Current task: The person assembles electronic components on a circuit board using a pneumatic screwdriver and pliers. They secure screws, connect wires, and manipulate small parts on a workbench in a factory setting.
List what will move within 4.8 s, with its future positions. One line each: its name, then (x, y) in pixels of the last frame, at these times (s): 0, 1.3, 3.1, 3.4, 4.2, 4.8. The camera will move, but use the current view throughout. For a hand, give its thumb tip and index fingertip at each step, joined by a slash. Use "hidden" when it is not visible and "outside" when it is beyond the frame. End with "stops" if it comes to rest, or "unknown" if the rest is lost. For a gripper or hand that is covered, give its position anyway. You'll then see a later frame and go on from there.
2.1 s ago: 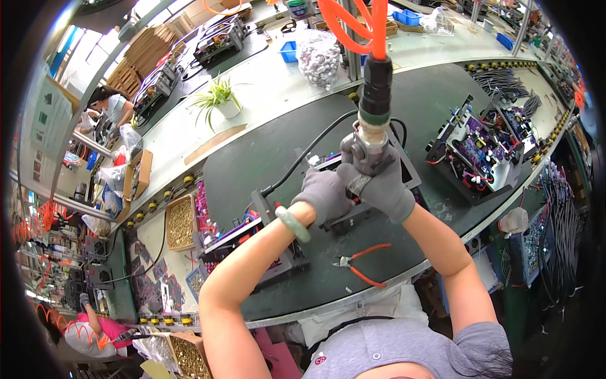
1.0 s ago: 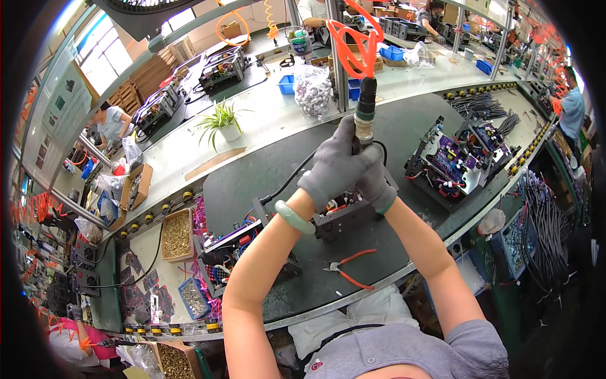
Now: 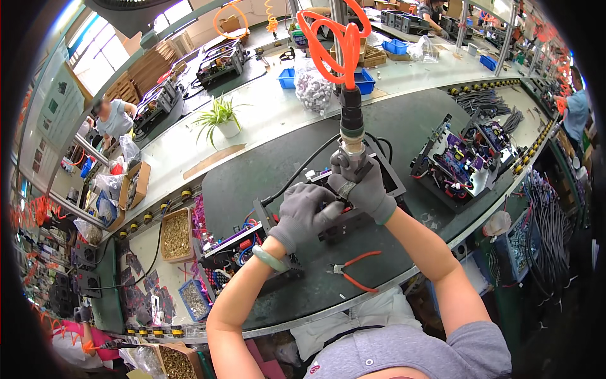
pneumatic screwdriver: (352, 153) (336, 186) (336, 155) (371, 146) (321, 266) (339, 271)
black chassis with power cord: (354, 201) (357, 182) (314, 193) (315, 175) stops
black chassis with power cord: (241, 251) (239, 237) (234, 251) (234, 251) (244, 261) (246, 201)
left hand: (340, 209)/(331, 197) (204, 239)/(198, 222) (328, 236)/(292, 224) (331, 207)/(297, 196) (228, 300)/(218, 286) (279, 232)/(243, 235)
right hand: (328, 179)/(331, 161) (324, 169)/(322, 169) (332, 164)/(327, 160) (357, 151)/(356, 140) (315, 291)/(301, 273) (322, 285)/(317, 261)

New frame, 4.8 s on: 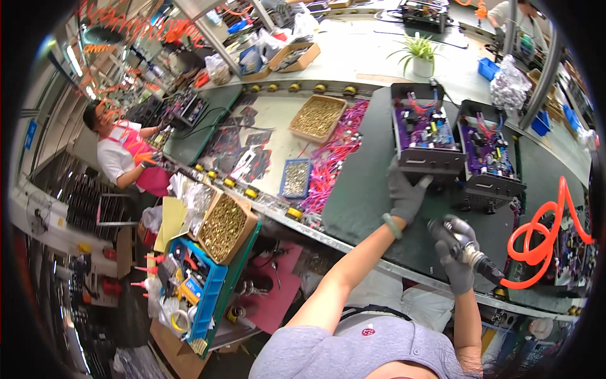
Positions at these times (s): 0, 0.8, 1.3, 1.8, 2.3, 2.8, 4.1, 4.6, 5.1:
pneumatic screwdriver: (458, 246) (438, 259) (435, 261) (434, 278) (426, 279) (416, 277) (411, 236) (422, 252) (429, 280)
left hand: (427, 179)/(397, 157) (303, 181)/(301, 179) (373, 199)/(374, 197) (392, 213)/(390, 213) (381, 201)/(383, 211) (395, 206)/(398, 215) (397, 140)/(407, 143) (387, 157)/(390, 156) (383, 209)/(383, 207)
right hand: (436, 247)/(450, 224) (441, 259)/(432, 248) (438, 258)/(428, 249) (429, 285)/(431, 265) (421, 293)/(425, 265) (408, 297)/(418, 258) (413, 221)/(403, 220) (423, 246)/(411, 238) (426, 286)/(417, 267)

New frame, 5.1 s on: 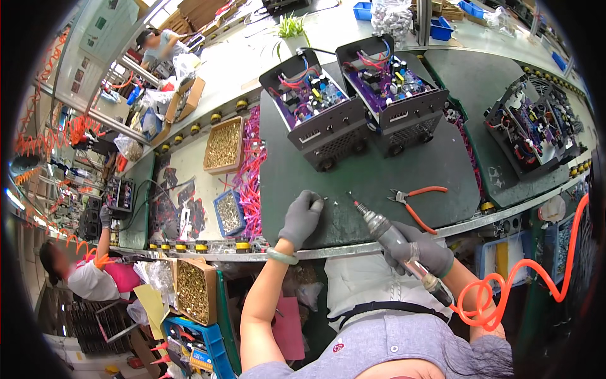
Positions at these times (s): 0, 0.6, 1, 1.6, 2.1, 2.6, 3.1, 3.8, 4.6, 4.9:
pneumatic screwdriver: (396, 244) (392, 243) (403, 237) (400, 186) (403, 181) (396, 181) (394, 244) (397, 246) (432, 238) (428, 234)
black chassis with power cord: (313, 108) (313, 108) (313, 108) (311, 106) (314, 104) (308, 106) (282, 119) stops
left hand: (318, 199)/(317, 197) (330, 176)/(336, 185) (339, 168)/(344, 178) (344, 110)/(327, 99) (348, 113)/(328, 115) (331, 114)/(313, 112) (316, 127)/(301, 117) (331, 186)/(332, 190) (379, 167)/(382, 179) (378, 163)/(379, 176)
right hand: (393, 254)/(378, 237) (390, 261)/(371, 232) (400, 241)/(377, 234) (393, 185)/(382, 173) (396, 168)/(387, 175) (392, 170)/(383, 182) (380, 235)/(380, 243) (391, 252)/(383, 246) (430, 251)/(411, 233) (422, 250)/(412, 223)

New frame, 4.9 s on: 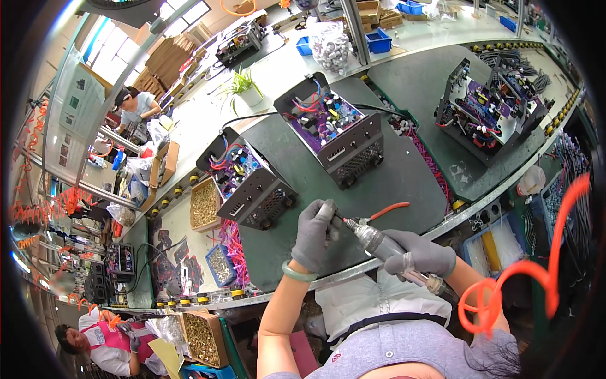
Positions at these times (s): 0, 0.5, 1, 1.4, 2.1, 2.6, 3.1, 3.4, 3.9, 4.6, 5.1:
pneumatic screwdriver: (390, 253) (378, 221) (378, 231) (401, 259) (373, 265) (367, 262) (373, 260) (387, 249) (398, 232) (397, 230) (423, 201)
left hand: (329, 200)/(334, 211) (310, 150)/(322, 150) (308, 163)/(316, 160) (307, 248)/(305, 242) (314, 238)/(311, 233) (309, 230)/(317, 230) (321, 216)/(329, 222) (328, 206)/(334, 214) (335, 174)/(343, 187) (331, 175)/(339, 184) (362, 129)/(350, 120)
right hand: (384, 270)/(374, 245) (366, 220)/(363, 216) (377, 242)/(370, 233) (400, 272)/(394, 255) (373, 275)/(369, 267) (369, 274)/(367, 267) (378, 276)/(371, 260) (392, 256)/(378, 249) (400, 246)/(386, 225) (394, 235)/(380, 229) (417, 204)/(410, 198)

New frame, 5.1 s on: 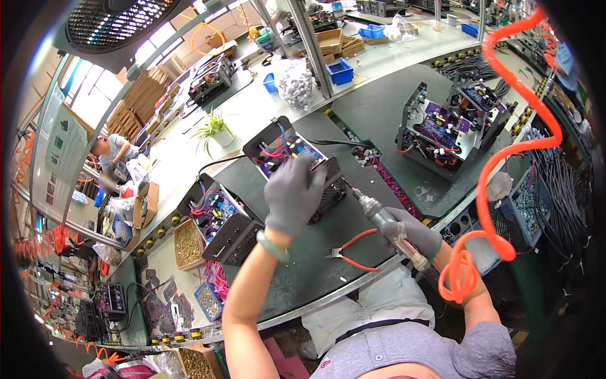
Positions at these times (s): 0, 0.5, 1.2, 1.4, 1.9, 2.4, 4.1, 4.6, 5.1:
pneumatic screwdriver: (388, 227) (383, 220) (412, 230) (495, 211) hidden hidden (524, 182) stops
orange-handled pliers: (353, 251) (353, 251) (353, 251) (353, 251) (353, 251) (374, 204) (408, 214) (456, 196) (396, 168)
black chassis with power cord: (295, 171) (296, 171) (148, 278) stops
open chassis with purple circuit board: (436, 133) (436, 133) (436, 133) (436, 133) (436, 133) (436, 133) (436, 133) (436, 133) (270, 234)
open chassis with purple circuit board: (478, 104) (478, 104) (478, 104) (478, 104) (478, 104) (478, 104) (478, 104) (478, 104) (352, 143)
dark green work pallet: (417, 133) (417, 133) (417, 133) (417, 133) (417, 133) (417, 133) (417, 133) (379, 168) (322, 205)
left hand: (325, 170)/(313, 162) (344, 159)/(333, 162) (321, 201)/(327, 184) (269, 262)/(270, 252) (288, 272)/(284, 264) (259, 281)/(254, 280) (405, 188)/(407, 195) (325, 241)/(325, 244) (230, 228)/(239, 221)
right hand: (382, 231)/(376, 226) (375, 215)/(369, 216) (414, 237)/(400, 231) (502, 223)/(486, 209) (451, 222)/(454, 205) (370, 210)/(375, 187) (403, 236)/(392, 216) (431, 198)/(458, 188) (379, 182)/(397, 150)

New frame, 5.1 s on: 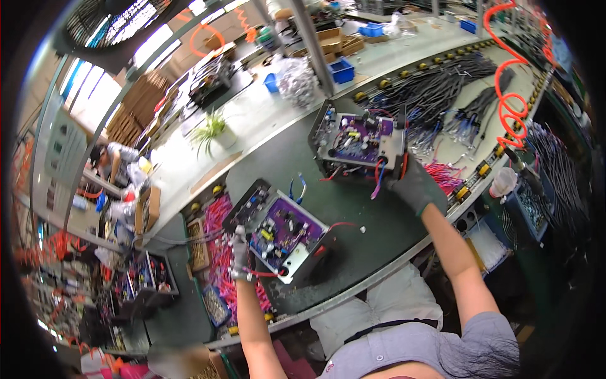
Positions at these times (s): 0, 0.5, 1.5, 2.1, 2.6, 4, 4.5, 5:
orange-handled pliers: (404, 165) (386, 196) (340, 262) (349, 259) (398, 209) hidden hidden (430, 196)
open chassis with purple circuit board: (360, 140) (374, 141) (372, 161) stops
left hand: (236, 229)/(245, 221) (236, 237)/(239, 231) (304, 275)/(309, 272) (305, 286)/(310, 285) (364, 248)/(370, 249) (253, 323)/(252, 317) (236, 283)/(231, 271) (242, 234)/(251, 241)
right hand: (388, 179)/(405, 147) (400, 169)/(406, 148) (351, 272)/(336, 258) (365, 265)/(356, 251) (399, 223)/(402, 204) (421, 191)/(423, 174) (402, 215)/(394, 203) (285, 190)/(284, 185)

